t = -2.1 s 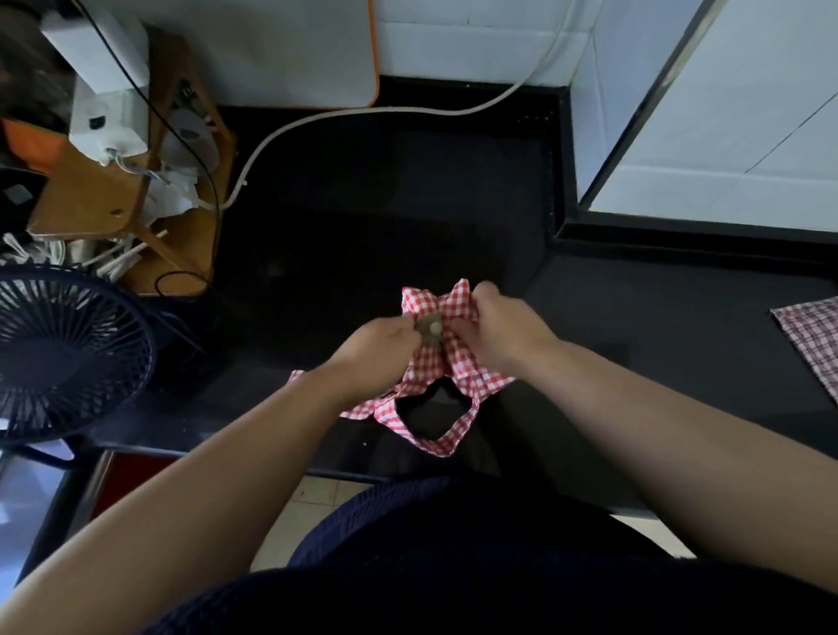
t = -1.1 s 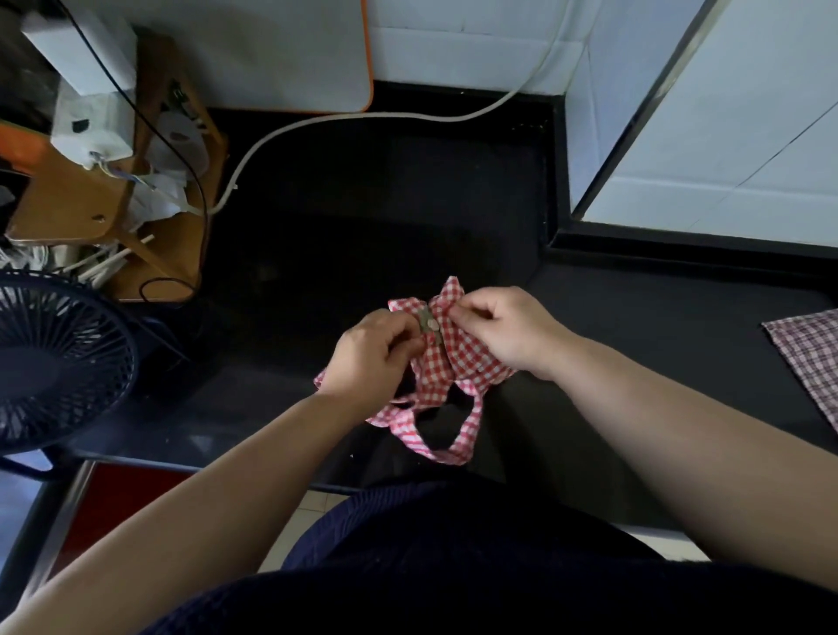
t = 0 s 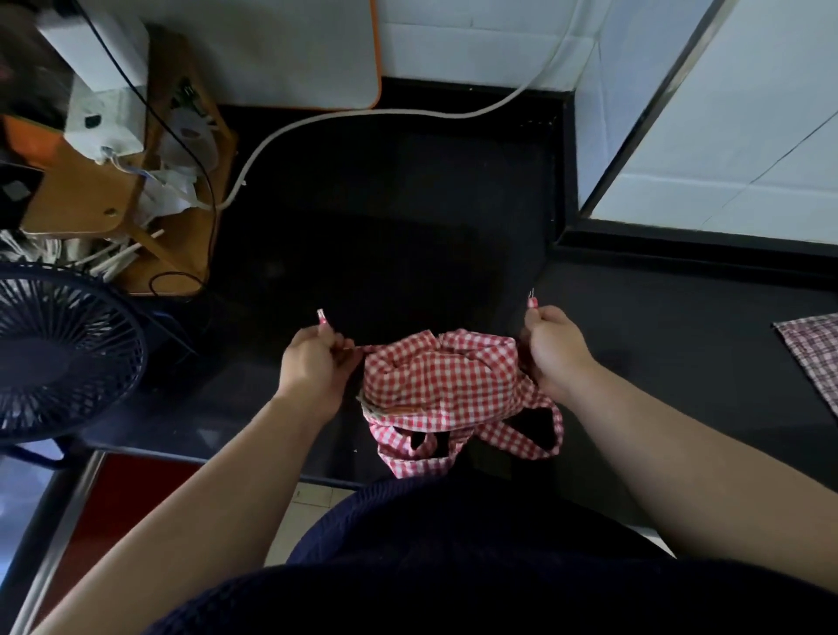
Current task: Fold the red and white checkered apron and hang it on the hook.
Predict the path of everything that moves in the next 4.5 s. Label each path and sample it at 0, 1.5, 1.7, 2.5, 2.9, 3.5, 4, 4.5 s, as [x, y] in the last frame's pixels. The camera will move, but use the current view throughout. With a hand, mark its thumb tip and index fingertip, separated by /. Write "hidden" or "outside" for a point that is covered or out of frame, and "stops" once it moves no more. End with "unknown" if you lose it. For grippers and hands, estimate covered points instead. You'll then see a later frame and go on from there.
red and white checkered apron: [441, 386] [437, 384] [437, 382] [438, 363] [438, 378] [444, 368] [451, 375] [453, 385]
left hand: [339, 333]/[346, 330] [429, 357]/[367, 342] [423, 355]/[362, 347] [397, 325]/[415, 307] [437, 330]/[431, 315] [434, 312]/[437, 307] [450, 344]/[450, 315] [442, 334]/[432, 338]
right hand: [525, 312]/[518, 323] [449, 350]/[502, 317] [436, 367]/[480, 339] [459, 319]/[452, 302] [449, 324]/[439, 326] [437, 304]/[429, 303] [437, 332]/[440, 327] [434, 334]/[443, 334]

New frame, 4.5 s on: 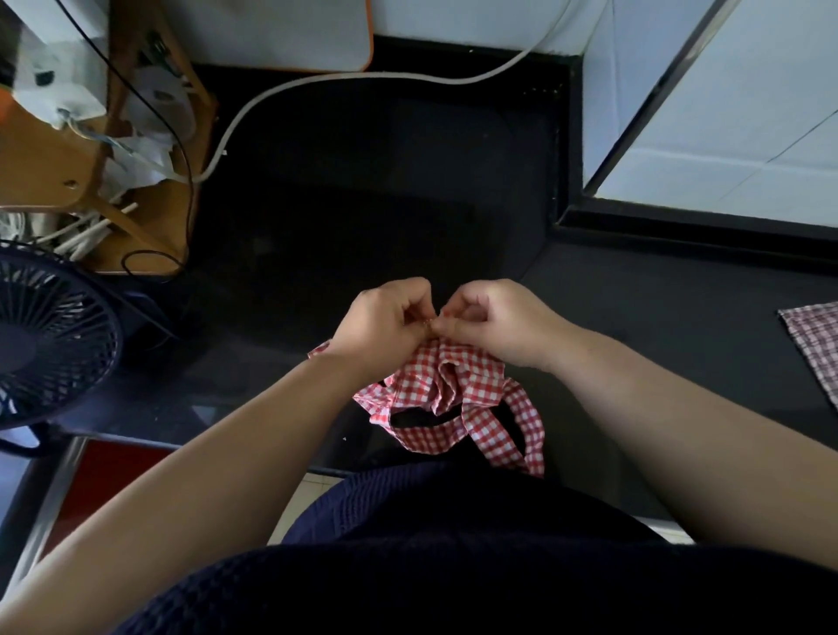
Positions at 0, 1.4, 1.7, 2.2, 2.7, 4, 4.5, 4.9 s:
red and white checkered apron: [445, 374] [440, 378] [438, 370] [429, 355] [438, 364] [428, 329] [432, 328] [437, 326]
left hand: [435, 321]/[424, 326] [436, 310]/[419, 322] [435, 301]/[422, 310] [427, 294]/[417, 302] [432, 296]/[423, 306] [393, 283]/[389, 295] [395, 301]/[396, 310] [417, 293]/[406, 304]
right hand: [426, 321]/[436, 321] [436, 321]/[444, 343] [438, 329]/[432, 311] [421, 310]/[421, 320] [422, 305]/[427, 328] [438, 303]/[465, 328] [442, 293]/[454, 316] [445, 279]/[446, 290]

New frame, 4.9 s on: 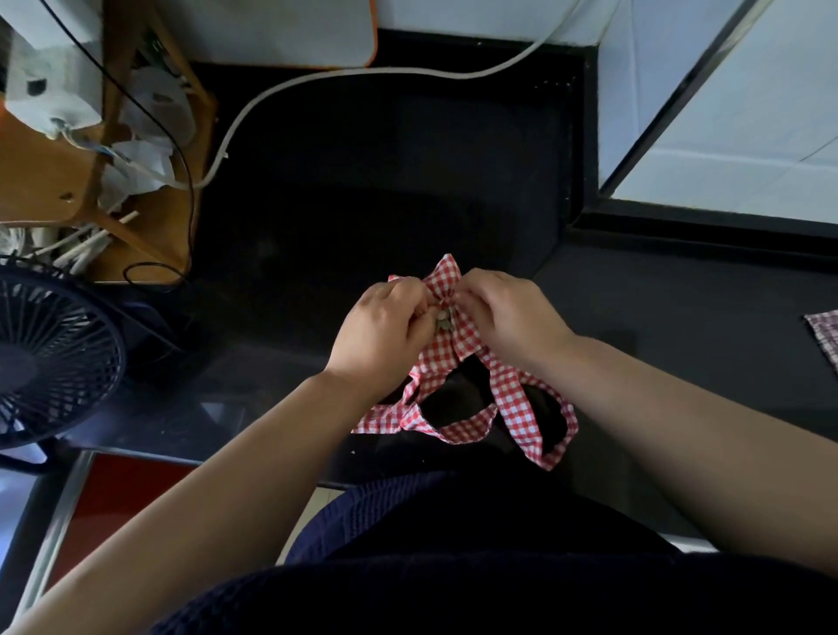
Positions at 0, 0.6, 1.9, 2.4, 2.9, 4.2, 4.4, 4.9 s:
red and white checkered apron: [446, 338] [445, 346] [426, 368] [424, 355] [417, 361] [420, 349] [417, 348] [420, 322]
left hand: [426, 304]/[414, 315] [436, 299]/[428, 296] [407, 319]/[413, 300] [406, 306]/[405, 312] [412, 310]/[413, 304] [400, 315]/[363, 285] [399, 314]/[380, 335] [375, 352]/[366, 333]
right hand: [455, 289]/[456, 299] [436, 296]/[439, 303] [414, 332]/[428, 343] [417, 308]/[437, 334] [411, 315]/[427, 339] [426, 304]/[439, 285] [424, 304]/[433, 297] [455, 332]/[473, 314]

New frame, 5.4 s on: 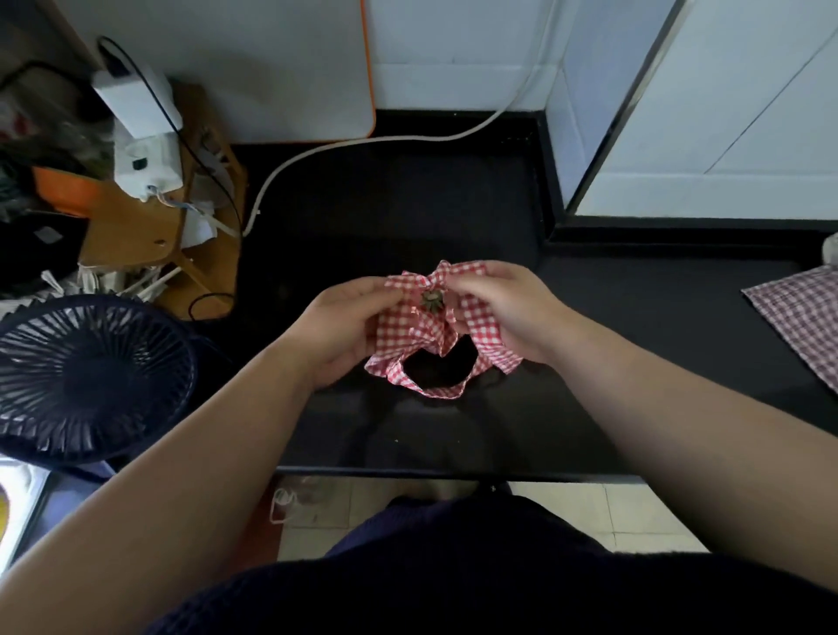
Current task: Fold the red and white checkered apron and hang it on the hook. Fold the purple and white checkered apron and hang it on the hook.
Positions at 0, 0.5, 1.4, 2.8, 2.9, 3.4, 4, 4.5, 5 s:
red and white checkered apron: [439, 321] [479, 328] [746, 299] outside outside outside outside outside hidden
purple and white plaid apron: [739, 275] [739, 275] [739, 275] [739, 275] [739, 275] [739, 275] [739, 275] [739, 275] outside
left hand: [400, 292]/[418, 297] [476, 307]/[474, 259] outside unknown
right hand: [442, 283]/[442, 295] [482, 305]/[481, 299] outside unknown

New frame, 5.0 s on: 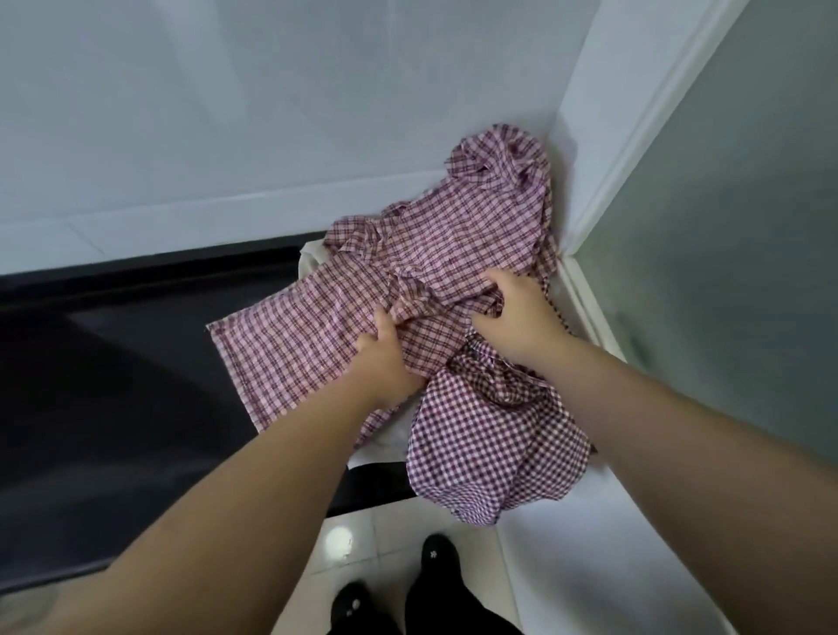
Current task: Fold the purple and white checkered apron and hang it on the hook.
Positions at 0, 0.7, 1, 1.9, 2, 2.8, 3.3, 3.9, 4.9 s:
purple and white plaid apron: [406, 288] [230, 313] outside outside outside outside outside outside outside
left hand: [424, 379]/[382, 303] outside outside outside outside outside outside outside outside
right hand: [470, 310]/[484, 264] [265, 268]/[259, 209] outside outside outside outside outside outside outside

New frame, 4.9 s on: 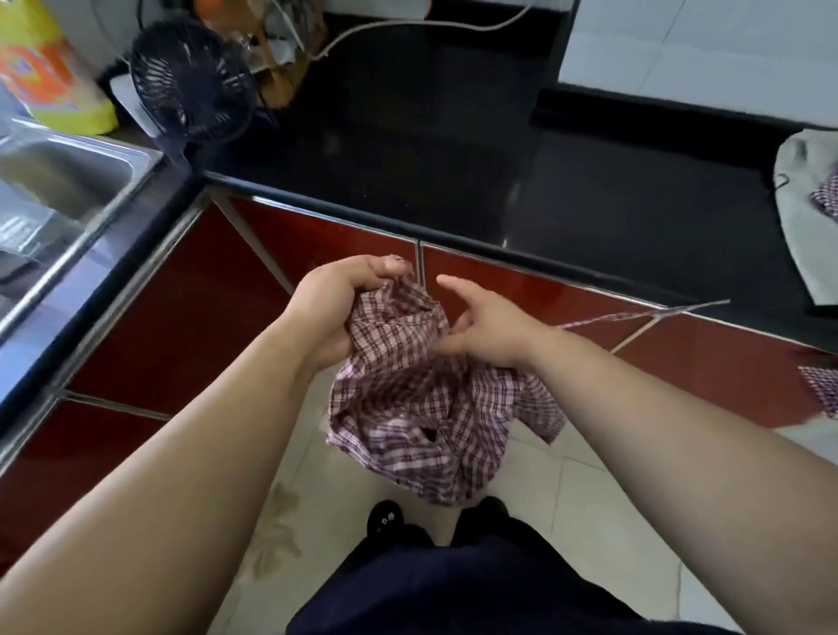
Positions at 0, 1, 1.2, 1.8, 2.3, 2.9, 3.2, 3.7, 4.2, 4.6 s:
purple and white plaid apron: [419, 393] [460, 404] [472, 389] [411, 368] [431, 361] [478, 364] [496, 349] [500, 360] [493, 364] [527, 378]
left hand: [383, 287]/[404, 274] [396, 246]/[412, 248] [478, 253]/[490, 260] [436, 311]/[435, 300] [379, 229]/[402, 231] [464, 249]/[452, 245] [493, 217]/[504, 261] [413, 194]/[432, 174] [485, 215]/[492, 319] [599, 285]/[579, 313]
right hand: [425, 348]/[431, 281] [489, 319]/[521, 354] [466, 351]/[486, 297] [552, 271]/[541, 257] [644, 199]/[575, 221] [516, 223]/[522, 188] [533, 239]/[532, 215] [590, 289]/[606, 301] [647, 141]/[606, 184] [625, 112]/[581, 169]

